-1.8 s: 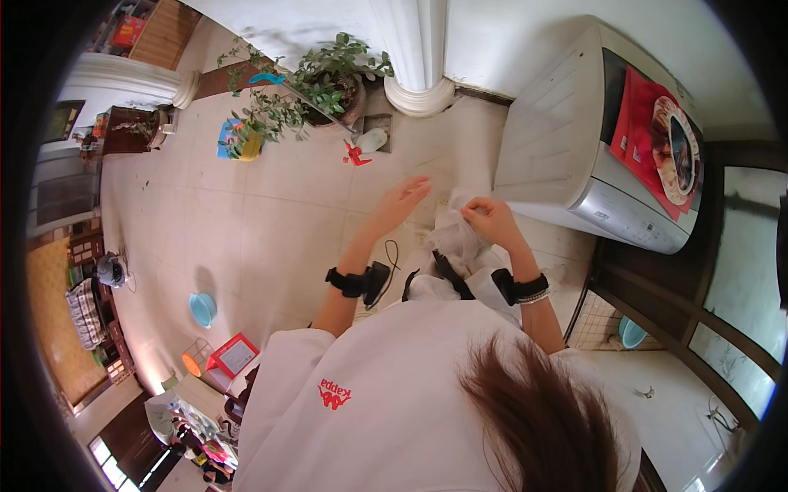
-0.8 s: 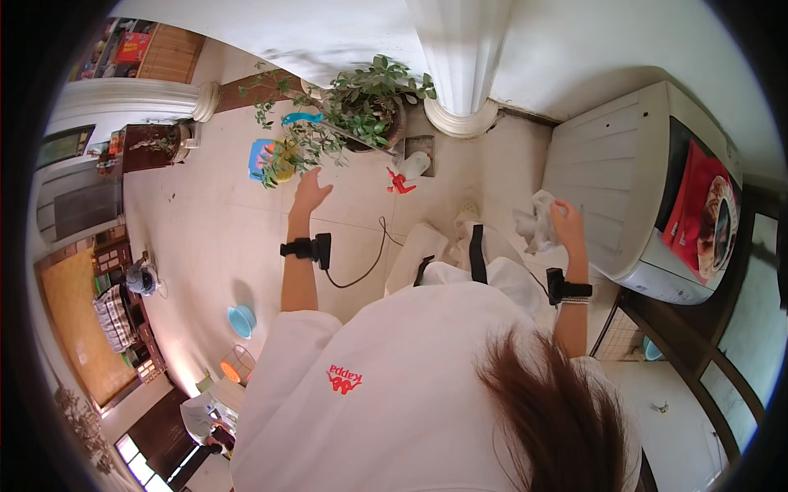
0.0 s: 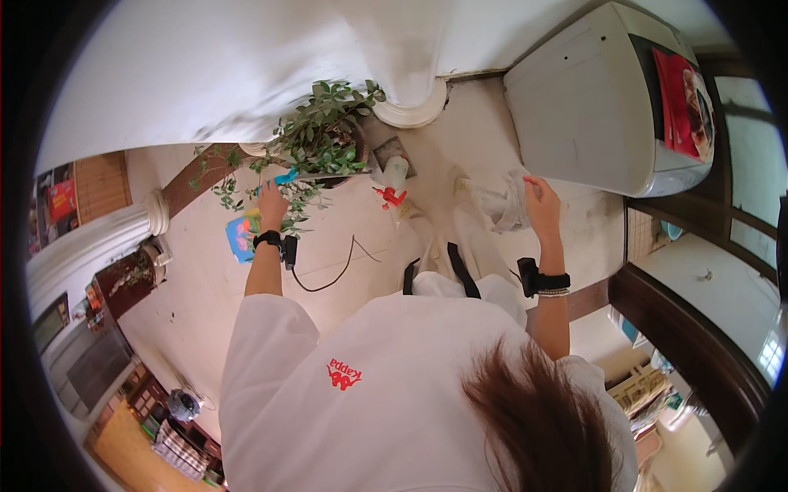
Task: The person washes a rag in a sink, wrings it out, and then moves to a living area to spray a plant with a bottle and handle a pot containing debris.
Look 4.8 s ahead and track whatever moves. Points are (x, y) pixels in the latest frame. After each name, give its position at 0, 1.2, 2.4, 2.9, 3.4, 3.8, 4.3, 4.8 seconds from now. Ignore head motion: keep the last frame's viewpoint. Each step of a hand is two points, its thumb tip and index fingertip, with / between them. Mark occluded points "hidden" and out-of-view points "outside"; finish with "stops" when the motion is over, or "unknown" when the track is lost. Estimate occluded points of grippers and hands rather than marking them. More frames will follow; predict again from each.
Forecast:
white-grey rag: (505, 203) (502, 227) (547, 217) (557, 215) (571, 211) stops
metal dustpan with long blue-tipped handle: (387, 160) (389, 164) (429, 148) (451, 130) (465, 113) (467, 102) stops
spray bottle with red trigger: (394, 177) (400, 179) (444, 163) (468, 146) (479, 128) (486, 115) stops
left hand: (284, 200)/(274, 177) (324, 209)/(309, 219) (381, 179)/(364, 187) (421, 134)/(402, 140) (450, 87)/(429, 92) (464, 65)/(446, 68) (482, 50)/(465, 51) (462, 54)/(448, 50)
right hand: (530, 185)/(528, 180) (527, 212)/(526, 207) (570, 207)/(567, 203) (581, 211)/(577, 210) (592, 209)/(588, 208) stops

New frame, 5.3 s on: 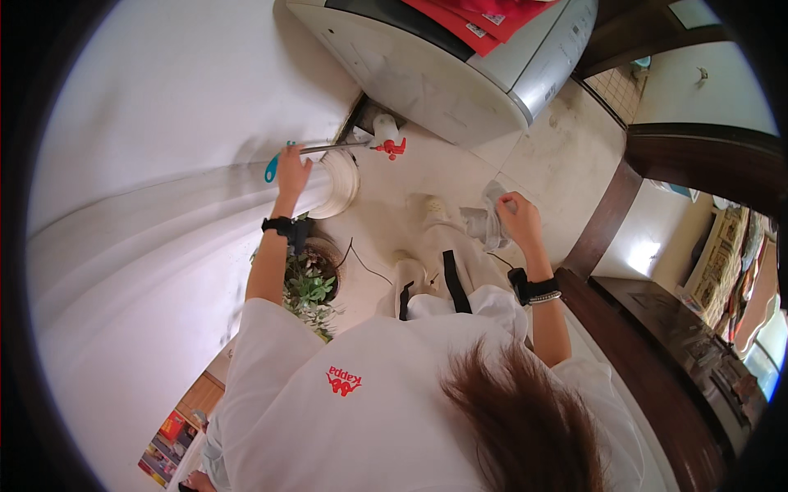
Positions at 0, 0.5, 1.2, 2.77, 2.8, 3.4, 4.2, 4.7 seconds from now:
white-grey rag: (486, 219) (459, 259) (457, 326) (431, 410) (432, 414) (449, 417) (444, 442) (443, 461)
left hand: (307, 159)/(302, 148) (424, 246)/(430, 250) (439, 309)/(427, 306) (427, 412)/(426, 405) (429, 419)/(428, 410) (432, 419)/(431, 410) (437, 454)/(432, 450) outside/(439, 491)
right hand: (502, 203)/(504, 201) (486, 260)/(484, 248) (477, 340)/(488, 330) (447, 408)/(438, 400) (447, 410)/(437, 402) (450, 427)/(453, 424) (451, 438)/(455, 425) (434, 440)/(431, 428)

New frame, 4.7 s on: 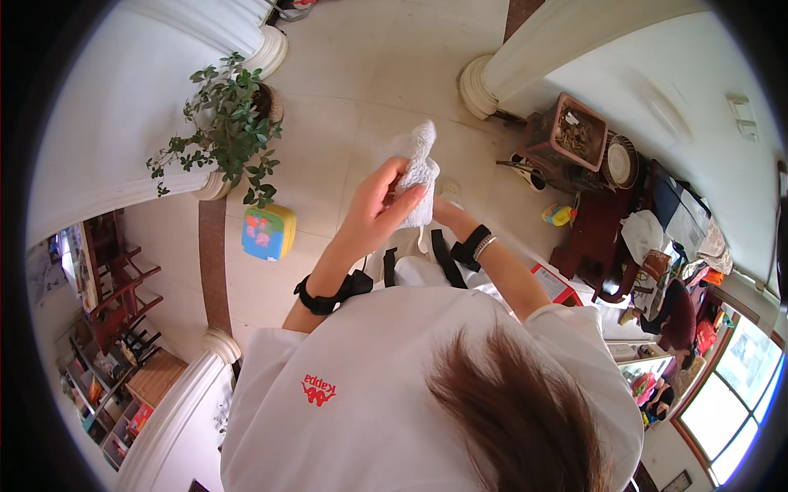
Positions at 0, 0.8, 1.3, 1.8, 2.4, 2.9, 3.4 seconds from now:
white-grey rag: (417, 172) (450, 186) (490, 221) (493, 202) (515, 191) (536, 192) (565, 211)
left hand: (418, 190)/(415, 179) (396, 191)/(385, 170) (465, 232)/(467, 192) (444, 208)/(446, 191) (528, 211)/(524, 196) (512, 213)/(512, 204) (526, 171)/(521, 164)
right hand: (401, 191)/(393, 182) (518, 182)/(509, 177) (540, 219)/(525, 193) (535, 203)/(539, 193) (534, 177)/(515, 185) (547, 188)/(549, 192) (580, 188)/(569, 195)

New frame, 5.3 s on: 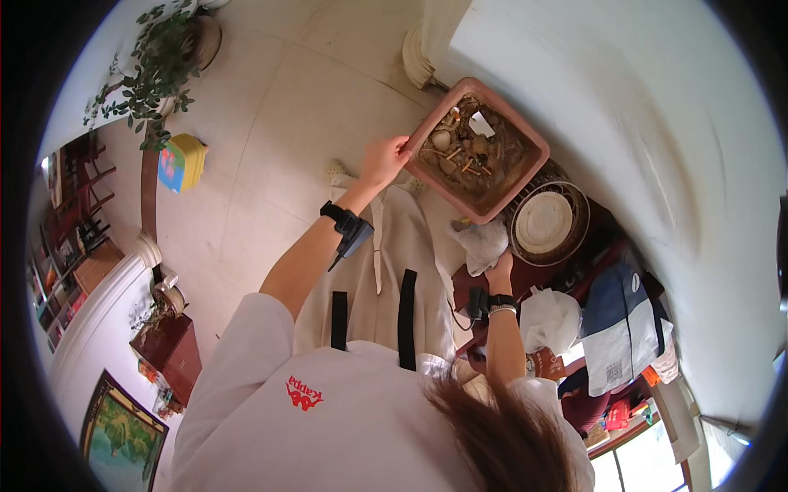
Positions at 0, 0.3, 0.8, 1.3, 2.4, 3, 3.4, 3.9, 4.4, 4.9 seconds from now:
white-grey rag: (481, 242) (483, 244) (482, 242) (464, 240) (487, 243) (490, 241) (491, 237) hidden hidden hidden
square clay pot with debris: (475, 150) (475, 150) (475, 150) (475, 150) (475, 150) (475, 150) (475, 150) (491, 157) stops
left hand: (408, 150)/(407, 137) (410, 147)/(406, 139) (429, 111)/(424, 98) (434, 108)/(426, 86) (426, 126)/(432, 117) (429, 137)/(437, 135) (418, 146)/(422, 142) (428, 135)/(431, 139) (441, 126)/(436, 134) (448, 122)/(437, 135)
right hand: (505, 240)/(496, 232) (505, 240)/(496, 232) (504, 240)/(496, 231) (502, 234)/(499, 228) (514, 241)/(509, 234) (523, 237)/(516, 230) (524, 235)/(515, 227) unknown

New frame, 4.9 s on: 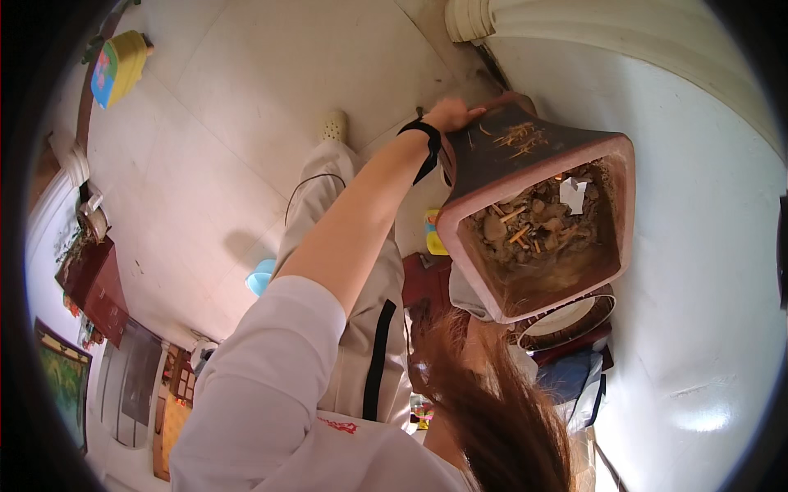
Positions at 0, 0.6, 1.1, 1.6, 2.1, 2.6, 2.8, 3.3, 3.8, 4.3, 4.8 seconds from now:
white-grey rag: hidden hidden hidden hidden hidden (473, 304) (469, 300) (461, 283) (456, 284) (448, 295) (467, 318)
square clay pot with debris: (538, 215) (532, 214) (525, 212) (513, 210) (500, 209) (536, 226) stops
left hand: (487, 112)/(459, 115) (479, 106)/(455, 114) (477, 104)/(451, 119) (470, 105)/(441, 119) (456, 101)/(430, 111) (473, 71)/(465, 76) (492, 61)/(483, 70) (625, 204)/(646, 176) (596, 249)/(600, 219) (637, 169)/(630, 130) (408, 74)/(395, 66)

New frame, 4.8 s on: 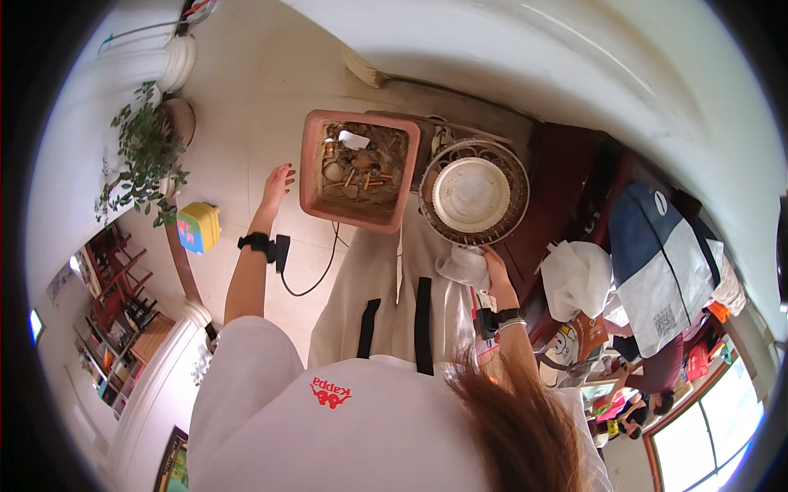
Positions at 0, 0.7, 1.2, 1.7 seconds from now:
white-grey rag: (463, 266) (487, 272) (568, 249) (531, 128)
left hand: (285, 165)/(290, 163) (288, 169)/(298, 166) (353, 226)/(371, 224) (397, 224)/(417, 224)
right hand: (482, 254)/(475, 246) (505, 254)/(495, 254) (565, 193)/(570, 226) (514, 115)/(508, 103)

